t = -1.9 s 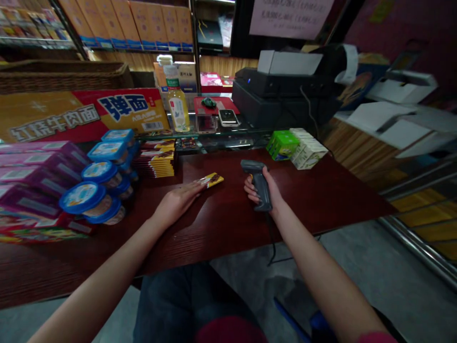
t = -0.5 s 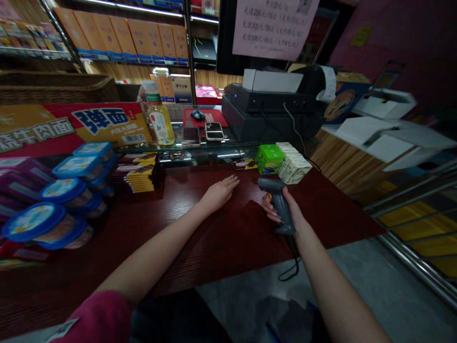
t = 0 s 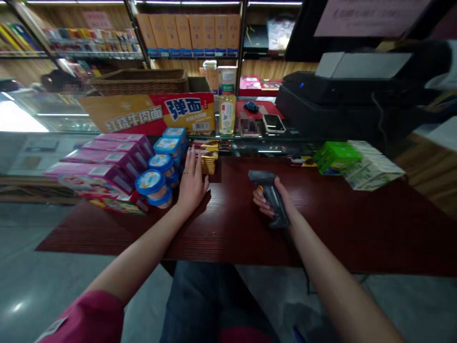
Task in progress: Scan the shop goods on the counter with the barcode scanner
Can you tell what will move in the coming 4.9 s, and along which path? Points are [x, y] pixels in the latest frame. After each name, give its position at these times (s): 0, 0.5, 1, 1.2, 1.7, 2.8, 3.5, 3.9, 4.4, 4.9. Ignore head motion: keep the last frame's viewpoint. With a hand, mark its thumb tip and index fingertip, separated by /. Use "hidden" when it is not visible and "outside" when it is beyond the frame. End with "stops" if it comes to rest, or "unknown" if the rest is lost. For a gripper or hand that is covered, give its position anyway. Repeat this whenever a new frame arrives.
dark grey barcode scanner: [271, 195] [257, 192] [253, 202] [253, 201] [260, 201] [358, 192] [325, 204] [263, 196] [270, 198] [261, 202]
yellow and brown snack packet: [206, 154] [208, 156] [228, 181] [229, 181] [233, 184] [306, 157] [302, 160] stops
yellow and brown snack packet: hidden hidden [199, 156] [199, 156] [199, 156] [199, 156] [199, 156] [206, 156] [228, 168] [234, 182]
left hand: [206, 176]/[201, 153] [197, 165]/[203, 155] [219, 177]/[221, 175] [219, 177]/[221, 175] [223, 186]/[226, 179] [299, 169]/[306, 158] [216, 179]/[220, 159] [195, 165]/[199, 151] [214, 170]/[215, 166] [226, 179]/[229, 177]
right hand: [276, 177]/[265, 197] [262, 171]/[252, 191] [250, 185]/[244, 204] [247, 186]/[242, 203] [260, 185]/[250, 202] [375, 177]/[351, 188] [336, 189]/[317, 200] [267, 180]/[258, 196] [279, 185]/[265, 200] [258, 189]/[251, 205]

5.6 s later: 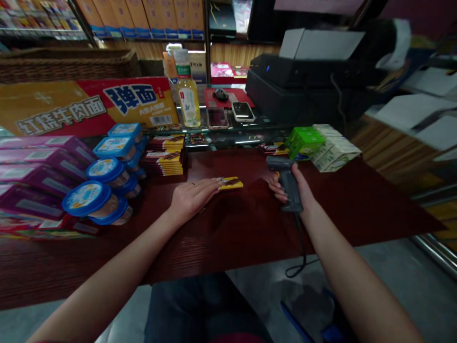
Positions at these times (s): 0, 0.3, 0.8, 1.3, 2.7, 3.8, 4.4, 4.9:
dark grey barcode scanner: [287, 181] [327, 179] [324, 175] [318, 179] [214, 200] [321, 180] stops
yellow and brown snack packet: [228, 183] [275, 167] [281, 145] [276, 147] [276, 147] [276, 147] hidden hidden
yellow and brown snack packet: [163, 156] [163, 156] [163, 156] [163, 156] [194, 178] [266, 169] [279, 144] [280, 143]
left hand: [214, 193]/[222, 185] [266, 174]/[273, 169] [274, 152]/[279, 148] [256, 178]/[269, 170] [182, 177]/[185, 172] [253, 179]/[267, 177] [273, 153]/[280, 148] [270, 155]/[281, 144]
right hand: [294, 162]/[280, 179] [339, 162]/[321, 175] [336, 158]/[317, 171] [328, 167]/[311, 180] [206, 185]/[206, 205] [331, 162]/[315, 175] [330, 160]/[315, 174] [330, 164]/[313, 177]

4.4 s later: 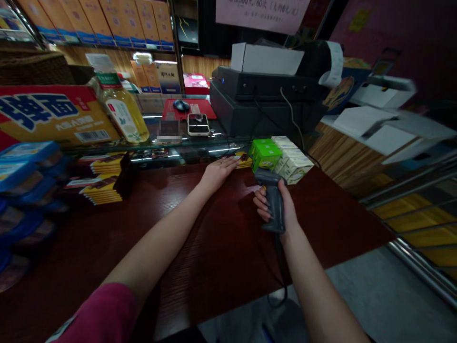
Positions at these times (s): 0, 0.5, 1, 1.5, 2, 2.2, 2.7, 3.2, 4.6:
dark grey barcode scanner: [272, 197] [270, 201] [226, 218] [163, 229] [150, 244] [150, 243] [146, 246] [191, 225] [268, 202]
yellow and brown snack packet: [93, 183] [93, 183] [93, 183] [109, 185] [140, 197] [139, 206] [142, 208] [154, 212] [240, 156]
left hand: [232, 169]/[240, 162] [227, 172]/[238, 159] [119, 229]/[134, 205] [79, 208]/[91, 183] [107, 206]/[121, 200] [107, 208]/[125, 205] [114, 208]/[126, 210] [123, 233]/[136, 218] [233, 167]/[241, 158]
right hand: [280, 180]/[268, 194] [279, 184]/[265, 198] [228, 196]/[221, 214] [162, 206]/[162, 227] [148, 223]/[150, 244] [143, 225]/[146, 246] [137, 228]/[143, 247] [192, 203]/[185, 223] [277, 185]/[263, 198]

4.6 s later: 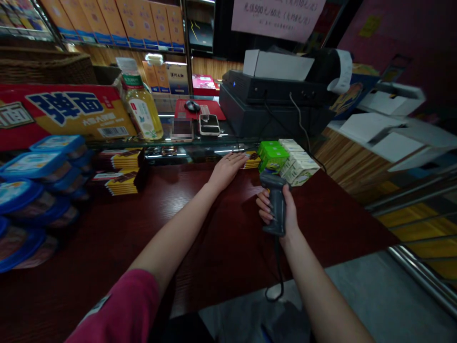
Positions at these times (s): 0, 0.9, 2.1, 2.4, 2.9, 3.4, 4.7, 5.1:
dark grey barcode scanner: [276, 199] [165, 230] [161, 238] [181, 226] [278, 196] [288, 194] [274, 194] [274, 194]
yellow and brown snack packet: [116, 177] [132, 179] [157, 201] [155, 195] [226, 185] [249, 154] [246, 158] [249, 155]
left hand: [241, 166]/[249, 158] [105, 196]/[119, 184] [132, 203]/[139, 199] [125, 209]/[135, 200] [203, 197]/[216, 187] [237, 166]/[245, 159] [242, 171]/[250, 164] [237, 164]/[247, 157]
right hand: [285, 184]/[270, 195] [166, 209]/[162, 229] [153, 221]/[155, 239] [181, 205]/[174, 223] [291, 179]/[275, 191] [304, 179]/[284, 189] [286, 178]/[270, 190] [286, 178]/[271, 189]

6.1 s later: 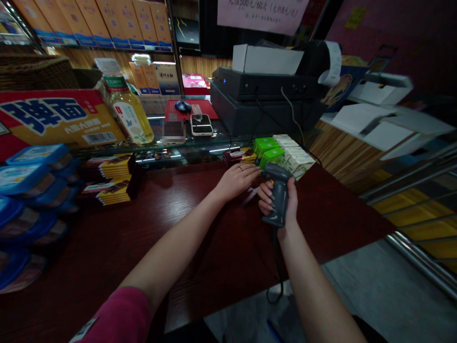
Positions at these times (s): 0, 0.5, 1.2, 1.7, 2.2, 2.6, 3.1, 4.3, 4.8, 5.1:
dark grey barcode scanner: [278, 191] [290, 198] [210, 220] [163, 249] [157, 253] [168, 243] [271, 207] [268, 203] [184, 231] [156, 238]
yellow and brown snack packet: [107, 188] [107, 188] [107, 188] [127, 187] [156, 203] [150, 201] [231, 164] [240, 154] stops
yellow and brown snack packet: hidden hidden hidden hidden [106, 192] [106, 192] [106, 192] [106, 192] [106, 192] [122, 191]
left hand: [254, 178]/[261, 171] [258, 191]/[266, 178] [126, 214]/[134, 189] [97, 206]/[108, 196] [128, 212]/[138, 208] [121, 214]/[130, 206] [214, 180]/[220, 170] [216, 184]/[226, 172] [105, 210]/[98, 189] [101, 206]/[112, 193]
right hand: [292, 176]/[275, 187] [310, 185]/[290, 192] [217, 198]/[207, 216] [162, 229]/[158, 246] [148, 235]/[152, 254] [163, 221]/[161, 241] [278, 189]/[266, 203] [277, 188]/[265, 203] [185, 209]/[178, 230] [155, 214]/[153, 236]

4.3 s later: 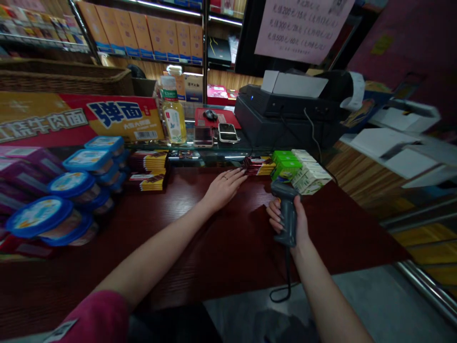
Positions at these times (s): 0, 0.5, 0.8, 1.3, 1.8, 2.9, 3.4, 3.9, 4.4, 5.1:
dark grey barcode scanner: [287, 209] [214, 220] [193, 220] [185, 228] [189, 227] [290, 210] [287, 213] [217, 225] [188, 199] [179, 211]
yellow and brown snack packet: [147, 178] [147, 178] [159, 181] [174, 195] [174, 193] [264, 160] [260, 162] stops
yellow and brown snack packet: hidden hidden hidden [147, 181] [147, 181] [147, 181] [147, 181] [147, 181] [160, 183] [161, 191]
left hand: [238, 186]/[248, 177] [145, 194]/[142, 176] [143, 191]/[151, 181] [158, 192]/[165, 195] [158, 195]/[164, 197] [257, 167]/[263, 161] [239, 179]/[244, 165] [149, 194]/[148, 177] [149, 184]/[154, 179] [153, 183]/[158, 186]
right hand: [297, 196]/[283, 208] [219, 201]/[208, 219] [196, 201]/[189, 220] [182, 212]/[179, 231] [186, 211]/[182, 227] [302, 194]/[284, 204] [298, 199]/[279, 210] [221, 207]/[211, 223] [187, 176]/[182, 199] [172, 198]/[173, 216]

